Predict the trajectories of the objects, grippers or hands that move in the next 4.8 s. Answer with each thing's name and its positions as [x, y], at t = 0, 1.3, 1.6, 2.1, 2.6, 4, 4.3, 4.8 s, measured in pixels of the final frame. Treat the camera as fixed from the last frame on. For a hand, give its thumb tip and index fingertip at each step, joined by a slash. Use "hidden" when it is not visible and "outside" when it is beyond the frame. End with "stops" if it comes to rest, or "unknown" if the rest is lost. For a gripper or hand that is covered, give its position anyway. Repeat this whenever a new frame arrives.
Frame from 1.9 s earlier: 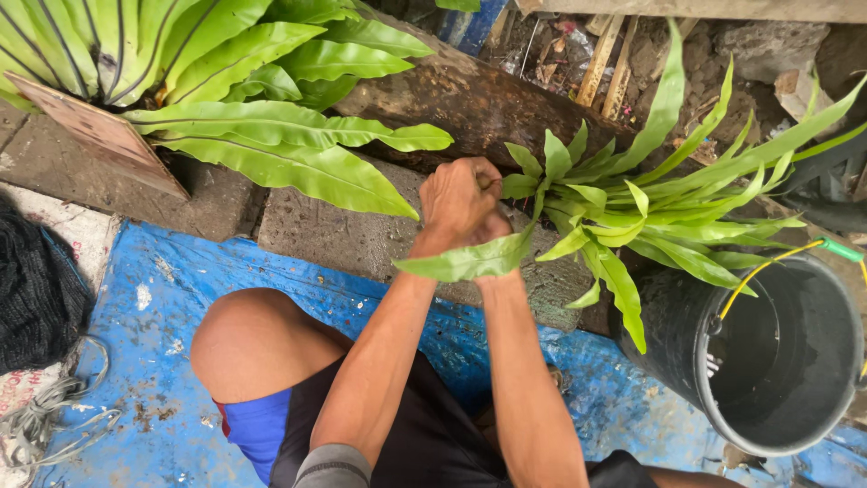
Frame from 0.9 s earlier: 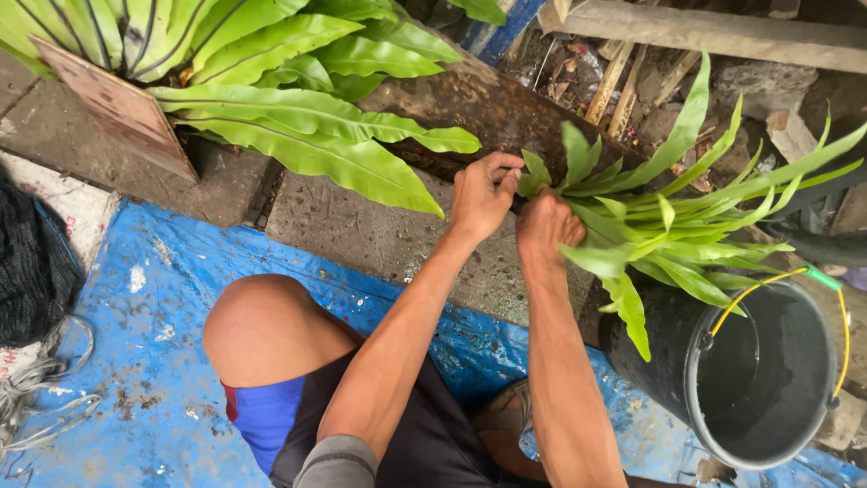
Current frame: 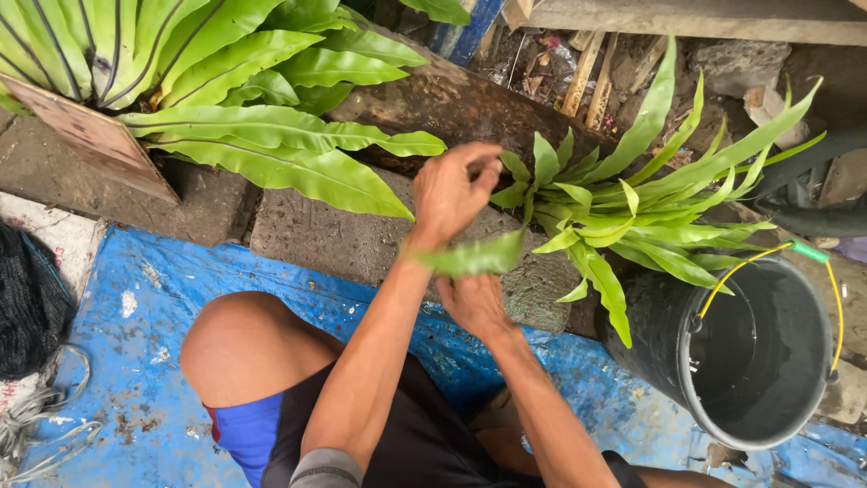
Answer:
small yellow-brown sponge: hidden hidden [751, 336] [574, 139] hidden [523, 172] [521, 158] [517, 129]
left hand: [496, 164]/[492, 147] [553, 196]/[559, 146] [537, 186]/[544, 158] [527, 160]/[528, 157] [517, 148]/[523, 157] [505, 131]/[525, 161] [505, 129]/[526, 138] [528, 151]/[525, 114]
right hand: [443, 273]/[444, 263] [715, 362]/[707, 342] [763, 340]/[751, 316] [610, 149]/[573, 136] [549, 179]/[554, 181] [538, 170]/[542, 157] [534, 149]/[545, 138] [531, 126]/[540, 115]

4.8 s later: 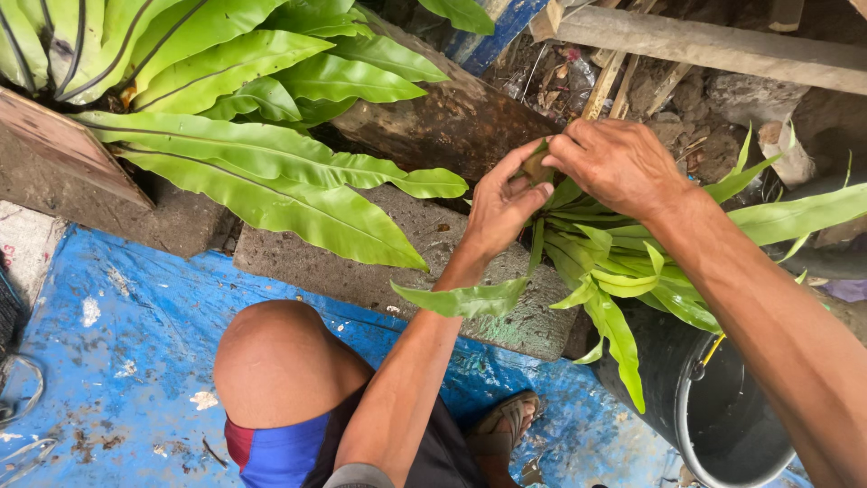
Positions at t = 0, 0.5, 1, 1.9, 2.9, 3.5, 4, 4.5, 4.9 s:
small yellow-brown sponge: [539, 165] [551, 174] [553, 174] hidden [581, 210] [566, 191] [564, 195] [531, 212] [536, 225]
left hand: [546, 188]/[547, 145] [542, 188]/[554, 165] [558, 198]/[564, 171] [568, 217]/[573, 203] [564, 202]/[567, 187] [571, 222]/[545, 148] [584, 282]/[593, 264] stops
right hand: [555, 164]/[567, 154] [554, 196]/[543, 133] [572, 181]/[564, 164] [562, 206]/[556, 195] [586, 217]/[562, 215] [568, 204]/[559, 189] [574, 195]/[558, 182] [542, 214]/[529, 201] [553, 222]/[533, 218]

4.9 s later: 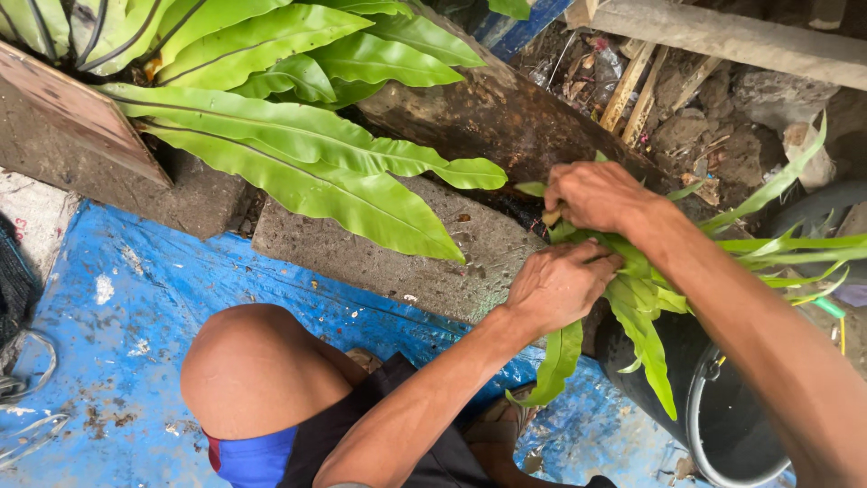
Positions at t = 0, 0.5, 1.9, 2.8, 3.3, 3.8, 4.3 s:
small yellow-brown sponge: [553, 216] hidden hidden [564, 188] [558, 194] [574, 153] hidden
left hand: [603, 278]/[617, 262] [596, 281]/[604, 271] [592, 281]/[609, 262] [600, 242]/[596, 218] [525, 198]/[535, 183] [561, 214]/[568, 200] [560, 207]/[554, 196]
right hand: [571, 214]/[550, 208] [553, 208]/[543, 207] [563, 196]/[563, 195] [588, 192]/[578, 174] [579, 199]/[567, 180] [584, 177]/[570, 162] [569, 203]/[557, 201]

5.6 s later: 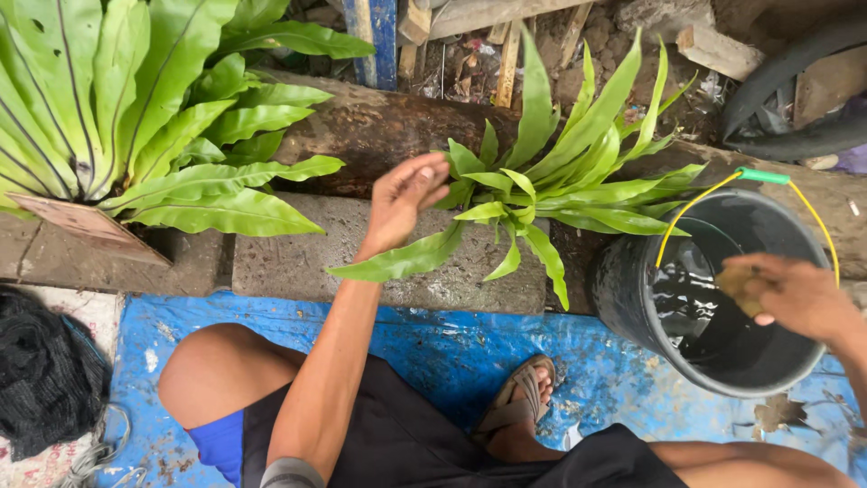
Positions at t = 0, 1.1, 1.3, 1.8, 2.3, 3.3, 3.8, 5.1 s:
small yellow-brown sponge: [742, 287] [642, 98] [573, 103] hidden hidden [482, 175] [483, 171] [476, 169]
left hand: [432, 171]/[442, 154] [546, 277]/[545, 220] [541, 287]/[540, 230] [543, 291]/[542, 236] [541, 297]/[540, 240] [541, 295]/[540, 240] [543, 288]/[543, 229] [475, 187]/[472, 175]
right hand: [755, 291]/[736, 265] [662, 98]/[645, 82] [576, 123]/[560, 95] [487, 192]/[487, 186] [477, 190]/[478, 187] [492, 176]/[489, 164] [501, 167]/[498, 155] [492, 170]/[488, 158]

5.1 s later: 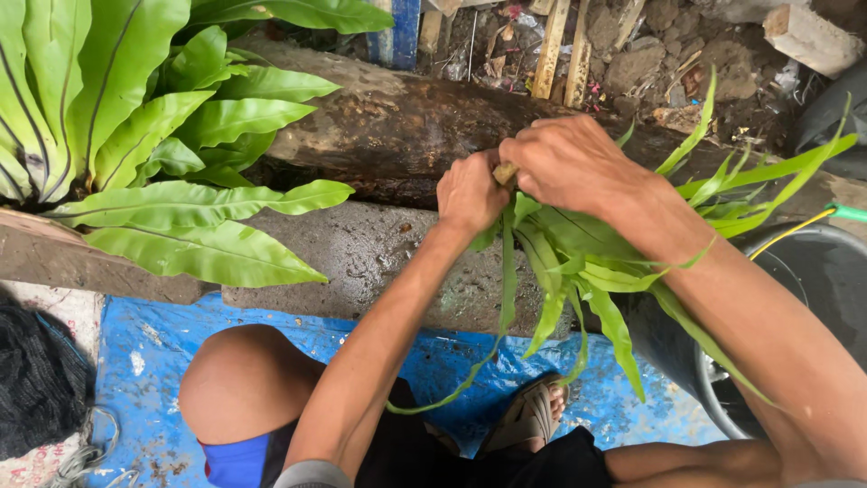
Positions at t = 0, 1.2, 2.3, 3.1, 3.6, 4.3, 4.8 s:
small yellow-brown sponge: [505, 174] hidden [575, 173] [532, 134] [529, 146] [525, 167] [510, 156]
left hand: [504, 186]/[501, 169] [508, 187]/[502, 173] [513, 179]/[512, 167] [508, 188]/[515, 179] [515, 184]/[517, 140] [522, 176]/[499, 130] [513, 163]/[513, 141]

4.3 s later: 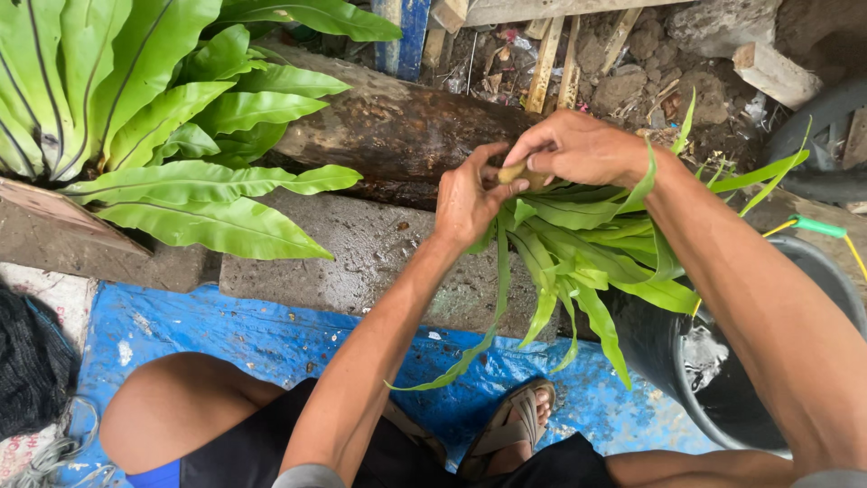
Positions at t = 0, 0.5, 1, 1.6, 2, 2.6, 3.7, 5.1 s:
small yellow-brown sponge: [523, 175] [513, 158] [866, 254] [807, 279] [775, 293] hidden hidden hidden
left hand: [520, 184]/[500, 142] [512, 170]/[513, 151] [564, 203]/[572, 176] [540, 215]/[568, 173] [545, 209]/[562, 184] [540, 150]/[533, 145] [539, 133]/[510, 155] [521, 170]/[544, 129]
right hand: [530, 168]/[508, 166] [525, 165]/[509, 146] [839, 278]/[851, 253] [671, 349]/[665, 337] [776, 313]/[763, 286] [573, 176]/[554, 167] [545, 171]/[551, 169] [549, 161]/[553, 160]

